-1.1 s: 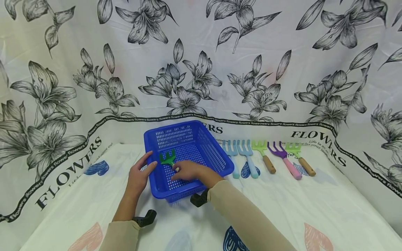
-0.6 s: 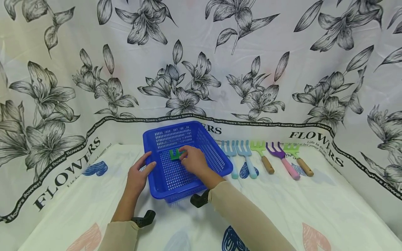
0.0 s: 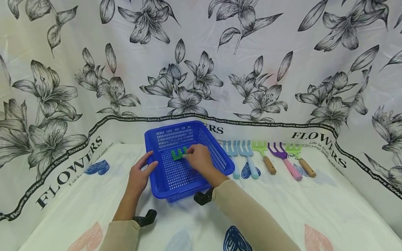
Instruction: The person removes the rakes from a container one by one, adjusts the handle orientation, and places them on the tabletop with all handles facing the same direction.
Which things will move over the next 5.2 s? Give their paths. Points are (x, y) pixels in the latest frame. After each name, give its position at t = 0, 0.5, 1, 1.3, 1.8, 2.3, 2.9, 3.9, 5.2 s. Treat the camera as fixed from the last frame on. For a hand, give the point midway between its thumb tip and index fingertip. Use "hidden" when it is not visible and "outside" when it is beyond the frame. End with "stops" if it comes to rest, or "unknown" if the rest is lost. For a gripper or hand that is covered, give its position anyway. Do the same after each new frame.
dark green rake with pale wooden handle: (187, 155) (193, 157) (198, 152) (204, 151) (218, 148) (235, 143) (258, 147) (287, 153) (310, 158)
right hand: (181, 155) (190, 154) (202, 151) (209, 152) (228, 150) (249, 148) (270, 151) (299, 158) (323, 162)

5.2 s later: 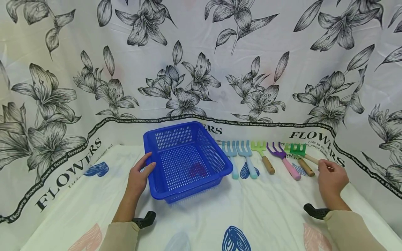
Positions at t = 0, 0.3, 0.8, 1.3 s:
dark green rake with pale wooden handle: (308, 158) (314, 160) (319, 162) (317, 166)
right hand: (321, 161) (326, 164) (331, 169) (331, 176)

